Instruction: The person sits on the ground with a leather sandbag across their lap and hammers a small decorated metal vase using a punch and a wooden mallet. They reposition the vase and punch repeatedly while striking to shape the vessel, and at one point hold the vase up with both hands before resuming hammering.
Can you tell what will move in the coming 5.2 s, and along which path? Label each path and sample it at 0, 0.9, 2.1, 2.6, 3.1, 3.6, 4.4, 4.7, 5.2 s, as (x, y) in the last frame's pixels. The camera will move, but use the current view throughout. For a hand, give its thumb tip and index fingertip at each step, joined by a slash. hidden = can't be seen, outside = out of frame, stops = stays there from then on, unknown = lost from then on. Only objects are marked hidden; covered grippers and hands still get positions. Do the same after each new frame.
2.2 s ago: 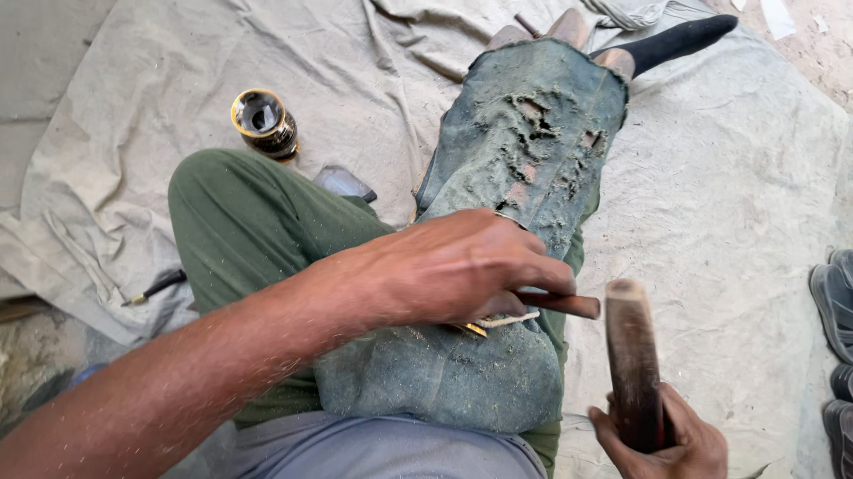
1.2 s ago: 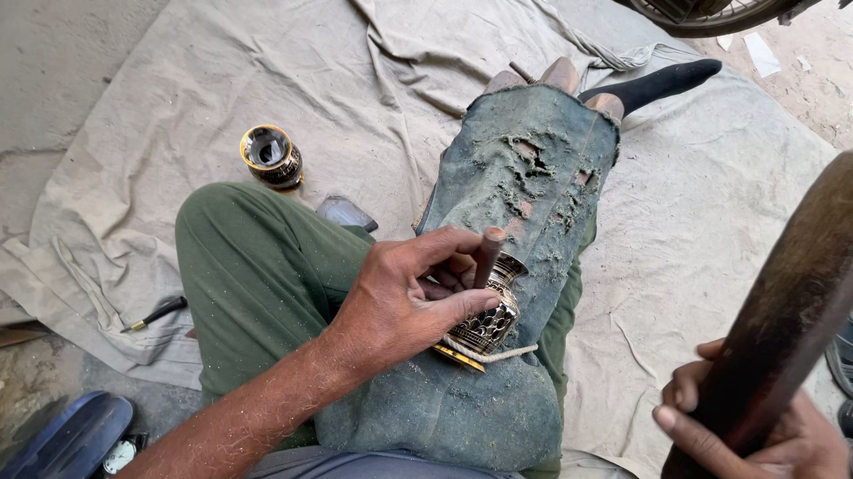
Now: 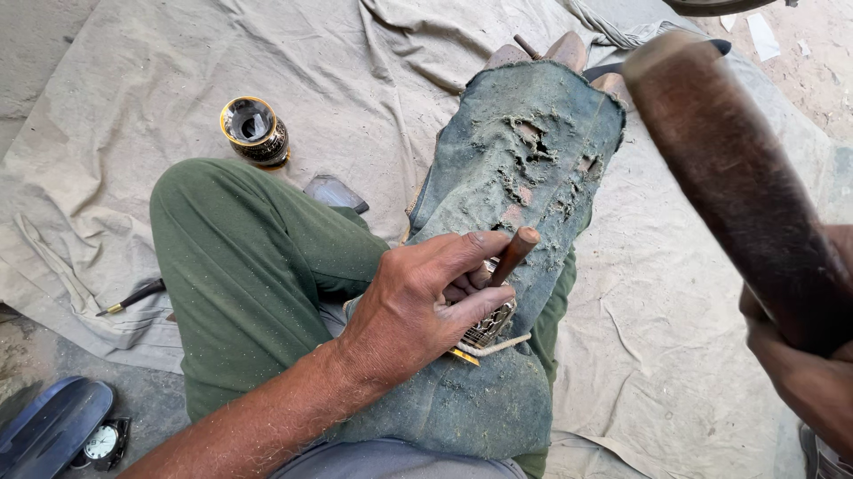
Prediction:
wooden mallet stick: (740, 193) (672, 233) (809, 149) (687, 195) (710, 150) (641, 245) (798, 326) (690, 286) (661, 289)
rusty metal punch: (510, 259) (502, 249) (501, 243) (491, 245) (493, 246) (497, 252) (508, 267) (520, 280) (521, 275)
left hand: (511, 304)/(512, 238) (503, 294)/(501, 226) (504, 288)/(497, 222) (498, 284)/(488, 225) (499, 287)/(489, 224) (501, 287)/(495, 229) (504, 309)/(521, 243) (512, 316)/(531, 255) (512, 314)/(531, 255)
right hand: (740, 333)/(729, 284) (735, 308)/(757, 275) (738, 289)/(751, 239) (734, 281)/(749, 228) (741, 274)/(755, 270) (741, 292)/(734, 256) (704, 350)/(764, 287) (729, 351)/(744, 304) (713, 360)/(710, 317)

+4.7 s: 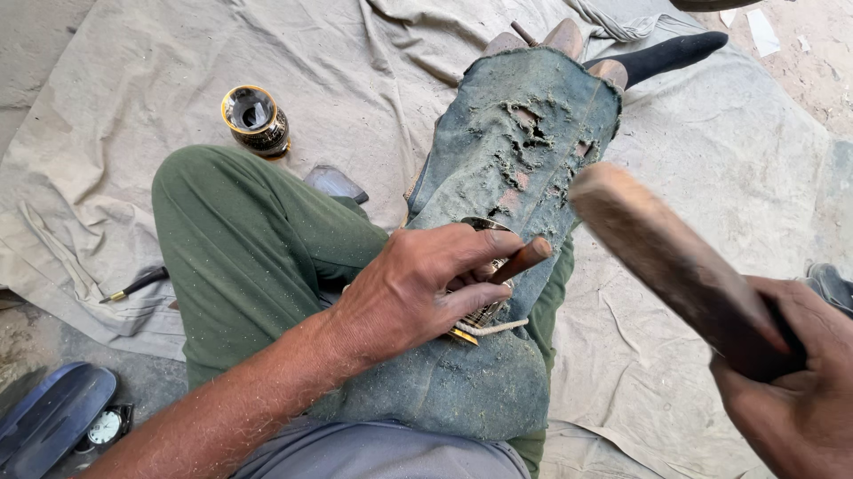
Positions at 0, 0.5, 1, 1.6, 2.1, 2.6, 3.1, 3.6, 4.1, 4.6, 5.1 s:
wooden mallet stick: (686, 273) (658, 277) (658, 281) (657, 282) (681, 296) (704, 273) (805, 299) (819, 331) (787, 353) (752, 220) (671, 251)
rusty metal punch: (517, 263) (519, 258) (520, 256) (522, 259) (525, 263) (528, 261) (529, 264) (521, 255) (536, 277) (481, 227) (510, 251)
left hand: (509, 298)/(528, 238) (509, 297)/(528, 238) (511, 294)/(526, 233) (517, 294)/(535, 231) (515, 294)/(537, 233) (513, 299)/(536, 232) (513, 300)/(539, 237) (511, 297)/(532, 233) (511, 311)/(545, 261) (495, 267)/(482, 215) (510, 289)/(513, 226)
right hand: (724, 337)/(739, 290) (710, 346)/(706, 304) (719, 349)/(719, 314) (733, 359)/(723, 309) (750, 362)/(742, 313) (725, 361)/(733, 304) (720, 342)/(750, 301) (728, 342)/(775, 305) (686, 362)/(703, 343) (722, 335)/(738, 310) (767, 304)/(757, 271)

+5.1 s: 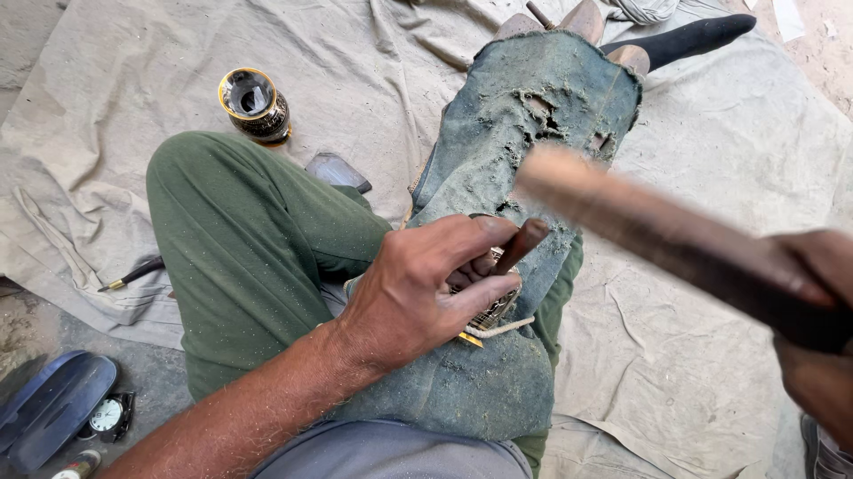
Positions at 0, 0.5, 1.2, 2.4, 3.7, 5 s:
wooden mallet stick: (682, 247) (665, 255) (720, 163) (809, 282) (814, 349) outside
rusty metal punch: (517, 249) (522, 242) (492, 231) (531, 221) (563, 262) (562, 275)
left hand: (517, 288)/(521, 223) (517, 281)/(534, 222) (507, 264)/(489, 221) (508, 267)/(548, 198) (536, 297)/(595, 242) (532, 305)/(599, 261)
right hand: (781, 305)/(773, 271) (722, 334)/(741, 286) (772, 231)/(789, 225) (690, 373)/(732, 339) (745, 429)/(797, 400) (776, 444)/(813, 422)

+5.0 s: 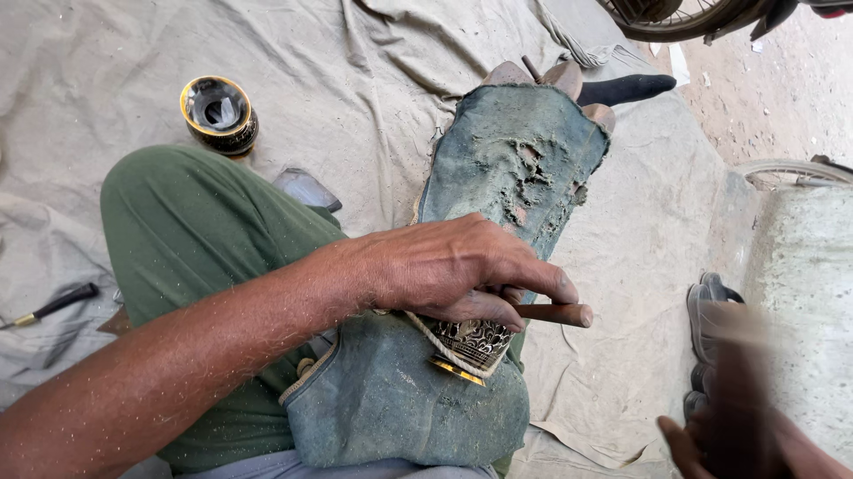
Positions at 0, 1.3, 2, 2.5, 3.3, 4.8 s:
wooden mallet stick: (737, 397) (758, 407) (738, 383) (630, 346) (621, 306) (680, 310)
rusty metal punch: (546, 313) (542, 319) (545, 309) (554, 263) (531, 288) (545, 285)
left hand: (519, 339)/(581, 301) (513, 341)/(571, 310) (519, 335)/(583, 297) (532, 302)/(578, 259) (514, 319)/(566, 277) (521, 322)/(574, 268)
right hand: (682, 432)/(707, 411) (674, 431)/(708, 404) (664, 418)/(701, 391) (605, 413)/(636, 405) (644, 378)/(653, 353) (628, 381)/(653, 353)

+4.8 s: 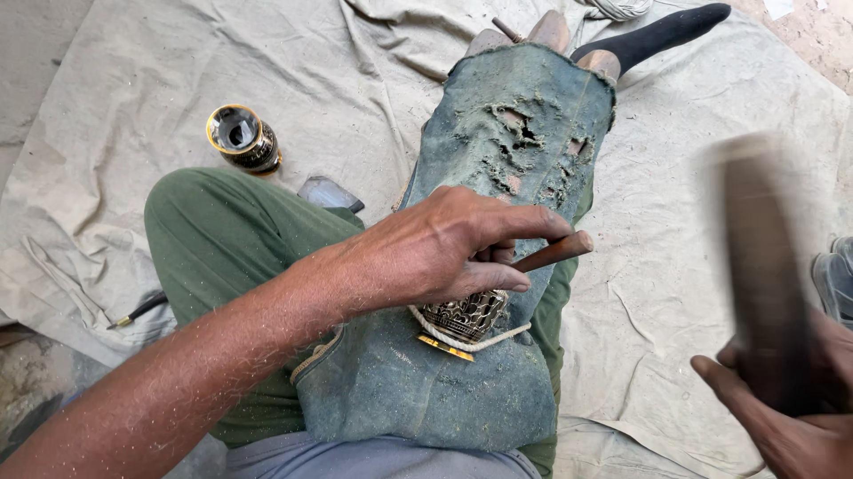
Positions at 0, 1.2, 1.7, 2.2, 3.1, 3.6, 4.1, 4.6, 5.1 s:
wooden mallet stick: (766, 279) (673, 345) (657, 336) (634, 333) (585, 297) (595, 298) (793, 403) (784, 351) outside
rusty metal punch: (549, 255) (519, 285) (530, 291) (526, 289) (425, 257) (427, 259) (520, 282) (552, 298) (562, 309)
left hand: (529, 298)/(579, 233) (508, 325)/(543, 272) (508, 325)/(551, 273) (505, 320)/(541, 266) (427, 295)/(430, 230) (431, 299)/(436, 248) (506, 320)/(543, 262) (528, 334)/(568, 274) (534, 345)/(579, 285)
right hand: (704, 370)/(735, 334) (606, 369)/(627, 355) (650, 402)/(678, 389) (631, 397)/(664, 370) (506, 366)/(527, 331) (501, 372)/(531, 339) (631, 397)/(668, 366) (769, 410)/(790, 381) (792, 436)/(809, 411)

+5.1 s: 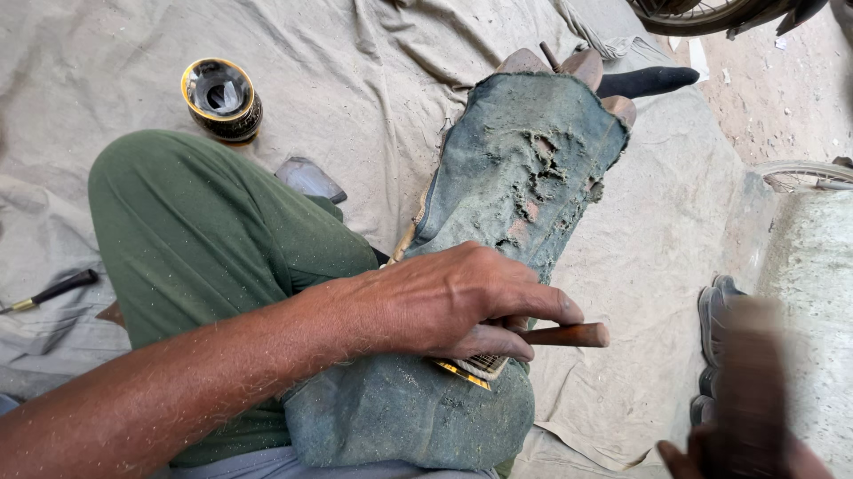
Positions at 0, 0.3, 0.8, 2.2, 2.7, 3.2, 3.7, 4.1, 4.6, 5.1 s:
wooden mallet stick: (749, 397) (751, 411) (690, 416) (770, 443) (844, 474) (751, 402) (643, 402) (663, 368) (667, 378) (697, 476)
rusty metal punch: (560, 335) (567, 341) (563, 348) (564, 355) (572, 333) (554, 323) (553, 336) (549, 300) (547, 312) (542, 279)
left hand: (527, 367)/(580, 315) (529, 370)/(588, 323) (524, 374)/(590, 330) (520, 376)/(591, 343) (537, 364)/(599, 323) (520, 356)/(570, 304) (525, 370)/(579, 327) (519, 337)/(571, 282) (524, 345)/(577, 296) (526, 326)/(558, 258)
right hand: (682, 438)/(696, 418) (686, 446)/(698, 427) (672, 449)/(686, 439) (654, 446)/(667, 453) (675, 437)/(686, 449) (664, 432)/(674, 446) (646, 412)/(666, 418) (667, 408)/(697, 405) (668, 436)/(706, 414) (615, 452)/(643, 416)

